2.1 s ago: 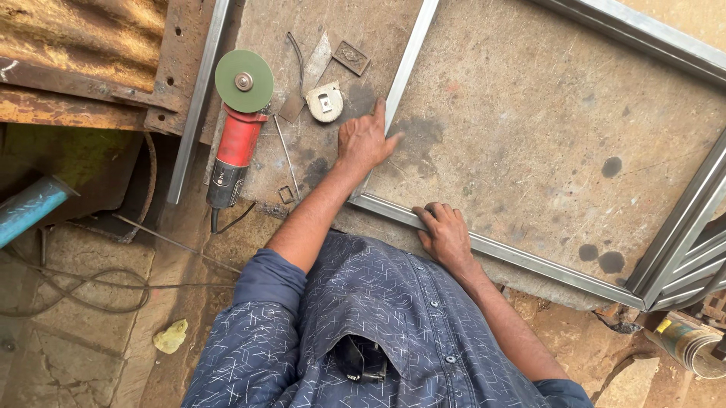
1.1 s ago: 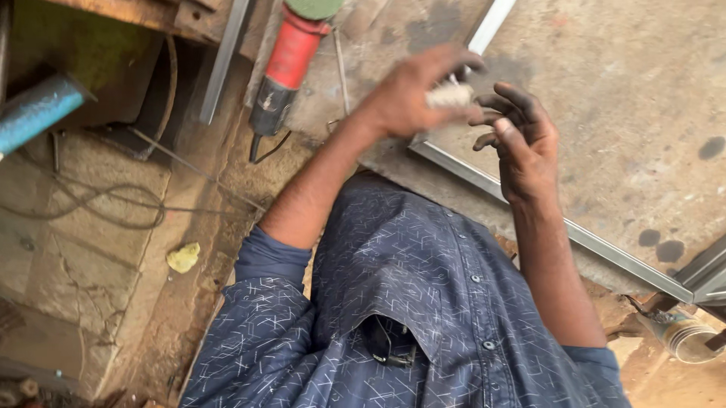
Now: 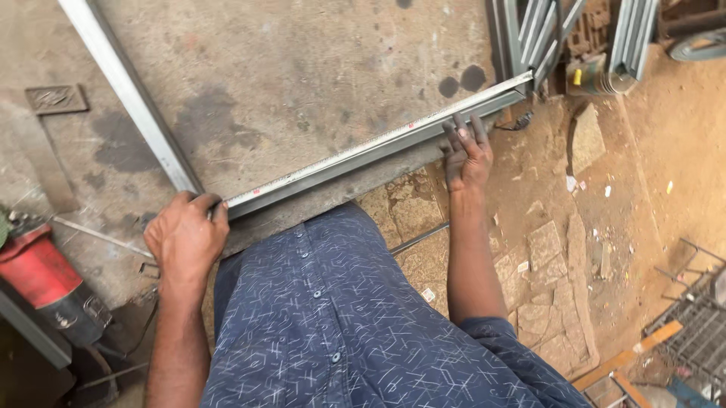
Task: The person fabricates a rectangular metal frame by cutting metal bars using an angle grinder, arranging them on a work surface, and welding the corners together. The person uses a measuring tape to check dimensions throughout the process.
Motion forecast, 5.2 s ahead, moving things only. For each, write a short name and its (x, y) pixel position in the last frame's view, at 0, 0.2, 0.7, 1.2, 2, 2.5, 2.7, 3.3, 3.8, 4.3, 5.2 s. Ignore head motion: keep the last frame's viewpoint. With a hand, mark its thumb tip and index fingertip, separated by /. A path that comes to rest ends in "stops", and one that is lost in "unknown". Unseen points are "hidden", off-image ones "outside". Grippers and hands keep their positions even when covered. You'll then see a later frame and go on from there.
white tape measure: (211, 212) (209, 209) (200, 206) (201, 210) (206, 215) (204, 220) (168, 151) outside outside outside outside
left hand: (221, 206)/(214, 201) (224, 209)/(215, 199) (212, 201)/(208, 196) (215, 205)/(209, 202) (221, 216)/(209, 210) (224, 211)/(207, 208) (190, 154)/(176, 146) outside outside outside outside
right hand: (463, 134)/(477, 118) (466, 134)/(485, 117) (455, 113)/(474, 84) (313, 139)/(288, 126) (230, 180)/(224, 179) (227, 186)/(170, 184) (240, 170)/(190, 128) (257, 115)/(259, 59) (220, 70)/(238, 16) (234, 64)/(244, 13) (235, 62)/(247, 20)

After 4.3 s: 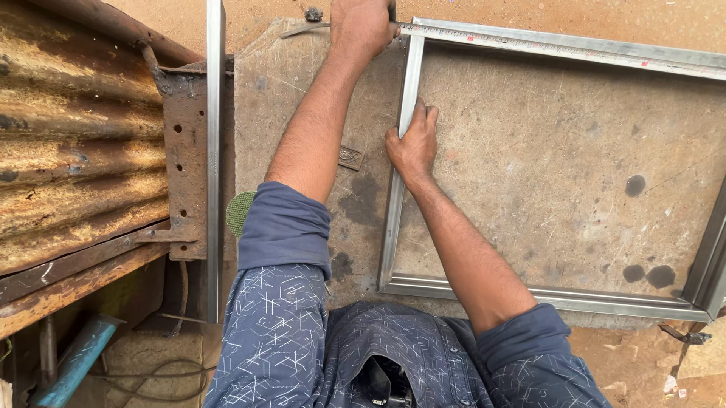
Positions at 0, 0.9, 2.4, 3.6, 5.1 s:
white tape measure: (386, 18) (394, 12) (344, 87) (317, 260) (319, 247)
left hand: (398, 30)/(387, 14) (398, 25)/(406, 9) (369, 86)/(352, 77) (323, 263)/(327, 255) (311, 251)/(316, 246)
right hand: (397, 132)/(421, 98) (397, 130)/(420, 101) (380, 186)/(421, 149) (429, 293)/(461, 263) (346, 227)/(337, 221)

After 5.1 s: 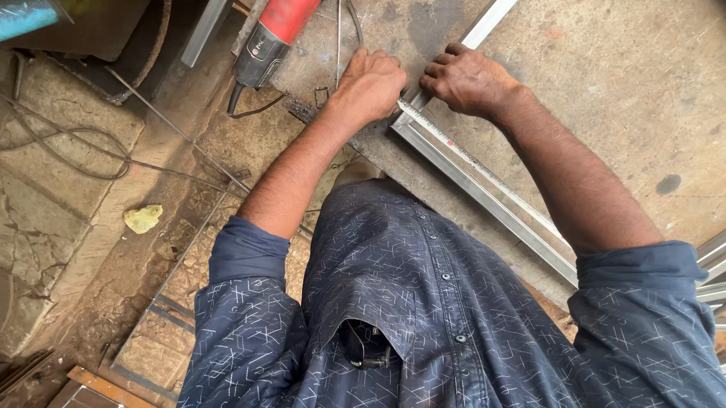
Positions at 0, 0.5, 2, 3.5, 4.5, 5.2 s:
white tape measure: (391, 94) (391, 92) outside hidden (348, 164) (357, 159)
left hand: (382, 92)/(388, 92) (385, 91)/(389, 88) outside unknown
right hand: (439, 87)/(429, 78) (437, 84)/(427, 77) (595, 229)/(644, 215) (539, 237)/(590, 229) (598, 212)/(646, 187) outside

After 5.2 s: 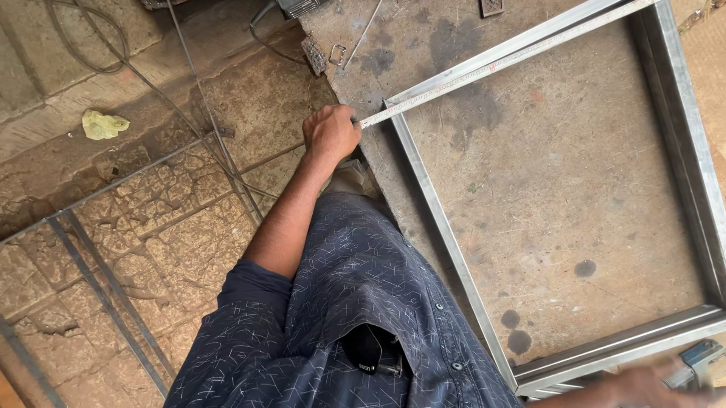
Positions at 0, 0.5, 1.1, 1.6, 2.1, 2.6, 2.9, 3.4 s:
white tape measure: (347, 125) (342, 117) (357, 31) (366, 13) outside stops
black and blue welding electrode holder: (692, 367) (659, 352) outside (665, 342) (692, 221) outside (660, 28) (634, 26)
left hand: (356, 126)/(351, 120) (356, 122)/(341, 116) (363, 44)/(352, 37) (504, 27)/(512, 17) (605, 51)/(615, 51) (612, 44)/(610, 47) (619, 42)/(614, 39) (615, 50)/(619, 46)
right hand: (673, 344)/(723, 359) (630, 358)/(651, 370) (623, 373)/(670, 397) (660, 360)/(703, 384) outside outside/(717, 30) (615, 34)/(656, 29) (590, 30)/(641, 24)

